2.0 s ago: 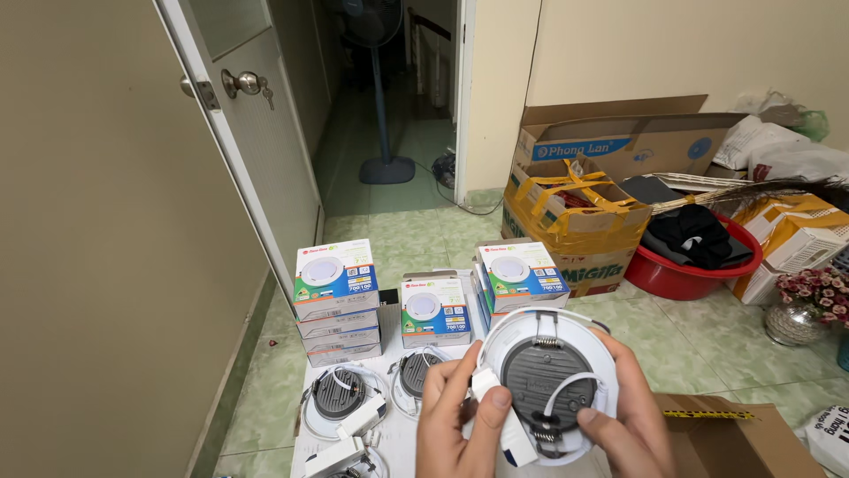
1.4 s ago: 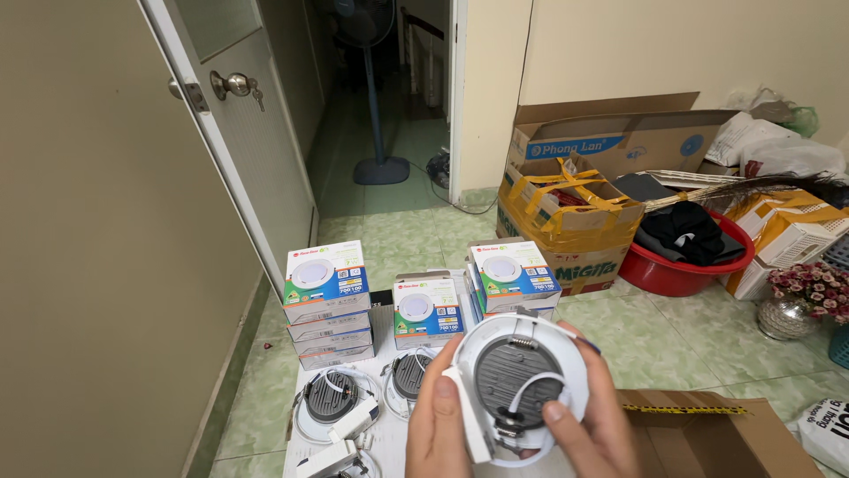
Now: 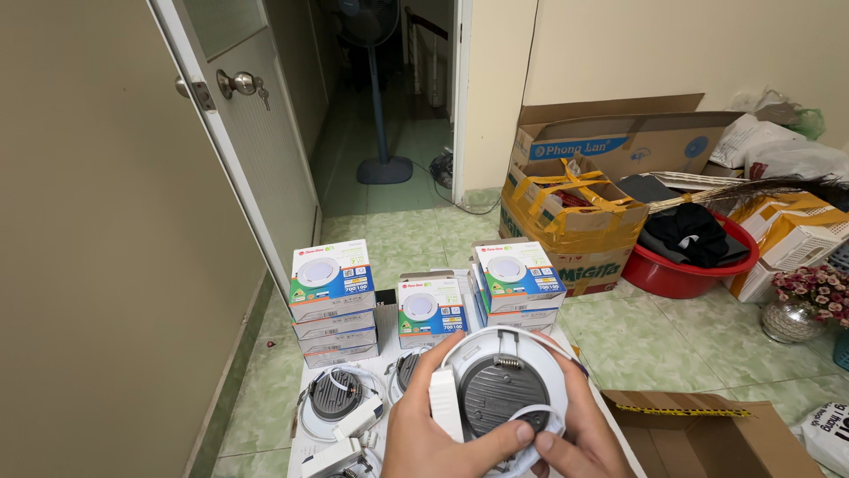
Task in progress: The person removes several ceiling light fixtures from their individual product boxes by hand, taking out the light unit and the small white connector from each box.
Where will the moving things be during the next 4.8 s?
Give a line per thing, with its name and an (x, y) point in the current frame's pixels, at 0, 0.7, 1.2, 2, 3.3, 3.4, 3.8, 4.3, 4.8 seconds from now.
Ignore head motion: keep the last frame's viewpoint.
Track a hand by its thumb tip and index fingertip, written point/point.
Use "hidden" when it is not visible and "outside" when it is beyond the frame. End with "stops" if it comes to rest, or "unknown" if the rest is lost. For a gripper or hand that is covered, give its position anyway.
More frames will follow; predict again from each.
round LED downlight with white driver: (504, 400) (478, 387) (524, 430) outside (496, 395) (495, 391) (494, 397) (492, 402) (502, 394)
left hand: (522, 425)/(467, 338) (501, 405)/(445, 349) (548, 469)/(498, 394) outside/(523, 435) (505, 398)/(464, 343) (498, 396)/(463, 341) (486, 390)/(468, 342) (479, 392)/(453, 336) (474, 389)/(440, 344)
right hand: (540, 427)/(529, 336) (524, 417)/(497, 399) (561, 399)/(545, 382) (552, 425)/(554, 397) (530, 415)/(524, 341) (534, 409)/(527, 335) (536, 411)/(526, 349) (523, 420)/(520, 358) (520, 404)/(521, 351)

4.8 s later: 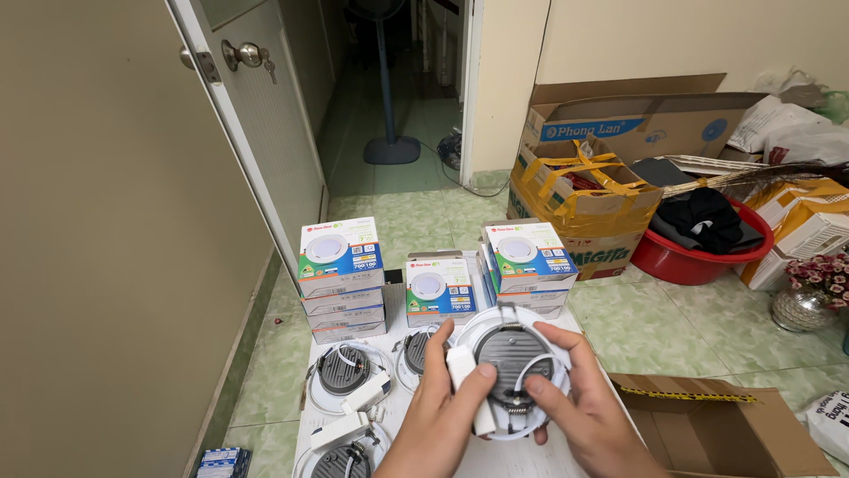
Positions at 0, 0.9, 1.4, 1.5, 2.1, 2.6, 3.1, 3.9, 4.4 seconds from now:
round LED downlight with white driver: (511, 370) (529, 353) (553, 342) (578, 322) (659, 309) (672, 314) (611, 325) (534, 361) (543, 360)
downlight product box: (439, 289) (439, 289) (439, 289) (439, 289) (441, 289) (437, 273) (541, 425) (535, 452) (531, 455)
left hand: (484, 365)/(450, 321) (480, 359)/(488, 320) (441, 343)/(446, 325) (447, 338)/(447, 322) (469, 268)/(402, 263) (444, 244)/(415, 211) (540, 405)/(513, 352) (531, 451)/(498, 381) (517, 443)/(480, 385)
right hand: (529, 381)/(531, 329) (555, 367)/(557, 317) (578, 346)/(570, 311) (601, 327)/(597, 296) (693, 309)/(689, 282) (710, 316)/(704, 288) (651, 330)/(639, 284) (561, 370)/(557, 320) (570, 381)/(575, 322)

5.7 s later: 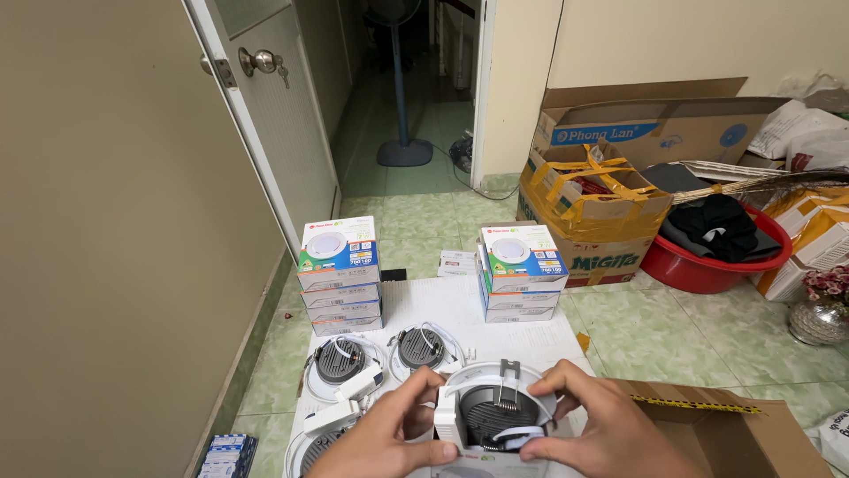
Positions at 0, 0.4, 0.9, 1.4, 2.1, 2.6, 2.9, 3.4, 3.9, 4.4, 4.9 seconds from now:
round LED downlight with white driver: (497, 410) (490, 417) (496, 424) (497, 436) (499, 455) (561, 376) (554, 370) (553, 372) (553, 372) (523, 363) hidden
downlight product box: (494, 459) (486, 461) (493, 456) (497, 463) (506, 446) (562, 392) (556, 385) (553, 386) (553, 386) (525, 378) (526, 354)
small white wire connector: hidden hidden hidden hidden (367, 406) (367, 406) (367, 406) (390, 389) (417, 370) (448, 349) (529, 378)
left hand: (458, 454)/(446, 406) (446, 455)/(442, 406) (451, 460)/(443, 411) (450, 468)/(449, 425) (456, 469)/(456, 433) (425, 357)/(433, 329) (329, 382)/(334, 386) (389, 386)/(385, 391) (416, 379)/(402, 375) (452, 360)/(448, 338) (518, 388)/(529, 380)
right hand: (520, 455)/(530, 400) (548, 424)/(531, 415) (540, 436)/(546, 433) (533, 438)/(540, 424) (557, 451)/(584, 431) (582, 400)/(584, 332) (575, 393)/(574, 326) (601, 363)/(602, 302) (585, 383)/(582, 317) (553, 384)/(548, 328) (521, 414)/(519, 364)

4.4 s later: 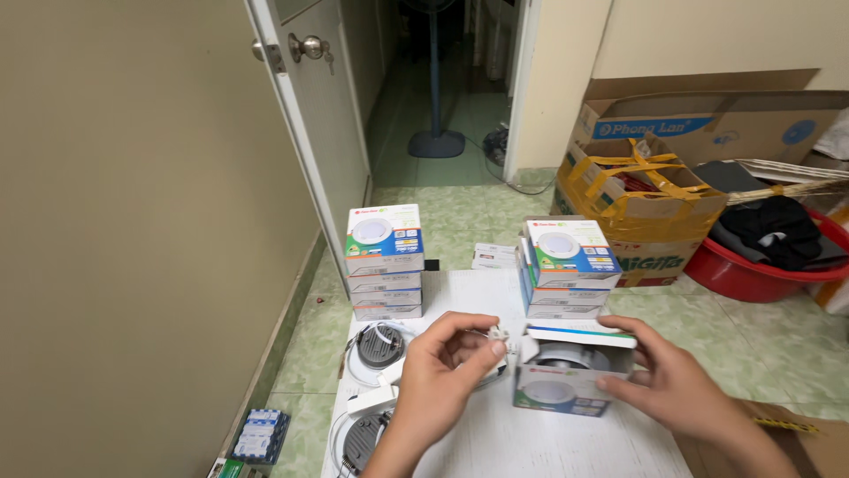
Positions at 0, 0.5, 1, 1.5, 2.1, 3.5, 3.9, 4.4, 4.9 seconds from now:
downlight product box: (570, 372) (583, 346) stops
small white wire connector: (497, 336) (583, 371) (579, 372) stops
left hand: (501, 348)/(497, 326) (575, 379)/(588, 372) (563, 373)/(568, 355) (568, 381)/(565, 360) (569, 382)/(567, 363) (570, 387)/(562, 363) (571, 383)/(567, 363) stops
right hand: (600, 381)/(595, 323) (569, 408)/(568, 357) (572, 395)/(577, 357) (579, 394)/(575, 358) (576, 391)/(573, 367) (582, 387)/(574, 367) (580, 387)/(577, 368) (581, 387)/(572, 367) (578, 395)/(577, 364)

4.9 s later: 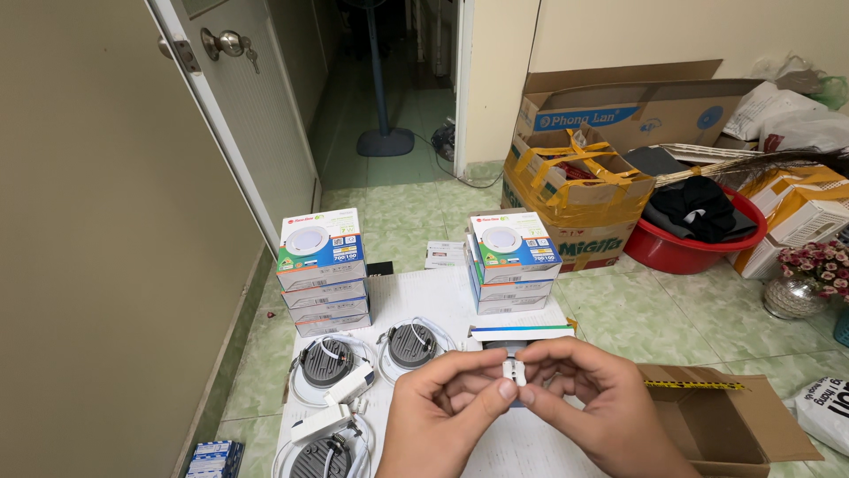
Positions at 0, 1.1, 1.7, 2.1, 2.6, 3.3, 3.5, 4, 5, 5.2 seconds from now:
round LED downlight with white driver: (505, 347) (505, 347) (505, 347) (505, 347) (505, 347) (505, 347) (505, 347) (505, 347) (521, 394) (521, 394)
downlight product box: (519, 344) (519, 344) (519, 344) (519, 344) (519, 344) (519, 344) (519, 344) (519, 344) (531, 382) (531, 383)
small white wire connector: (513, 372) (512, 375) (510, 376) (512, 377) (512, 378) (514, 378) (515, 379) (516, 377) (581, 382) (571, 388)
left hand: (511, 387)/(508, 357) (512, 387)/(504, 361) (502, 381)/(507, 363) (509, 385)/(504, 362) (508, 384)/(509, 363) (513, 386)/(509, 366) (513, 386)/(509, 366) (499, 378)/(502, 358) (476, 410)/(500, 365) (479, 414)/(501, 370)
right hand: (521, 394)/(519, 362) (511, 390)/(512, 363) (511, 394)/(511, 364) (515, 393)/(517, 366) (513, 394)/(515, 367) (513, 394)/(514, 365) (515, 393)/(516, 369) (515, 394)/(520, 365) (596, 397)/(574, 376) (590, 398)/(561, 377)

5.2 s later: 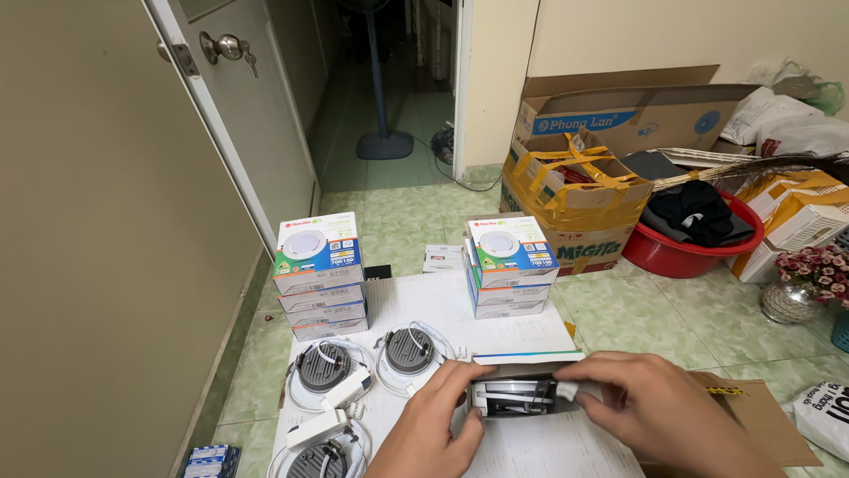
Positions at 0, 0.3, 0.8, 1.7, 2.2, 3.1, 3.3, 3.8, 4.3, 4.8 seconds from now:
round LED downlight with white driver: (515, 396) (513, 383) (511, 361) hidden hidden hidden hidden hidden hidden hidden
downlight product box: (525, 385) (521, 377) (514, 375) (510, 376) (511, 376) (534, 357) (483, 287) (410, 273) (429, 285) (389, 294)
left hand: (473, 415)/(495, 372) (473, 395)/(486, 356) (479, 368)/(480, 368) (476, 369)/(487, 348) (474, 374)/(485, 349) (335, 358)/(336, 348) (318, 351)/(322, 341) (255, 354)/(266, 343) (255, 354)/(265, 342) (265, 358)/(272, 349)
right hand: (585, 400)/(556, 379) (596, 367)/(571, 363) (560, 362)/(551, 309) (555, 364)/(551, 355) (553, 373)/(550, 367) (561, 373)/(555, 336) (506, 307)/(528, 281) (431, 255)/(433, 261) (443, 265)/(454, 269) (425, 280)/(427, 272)

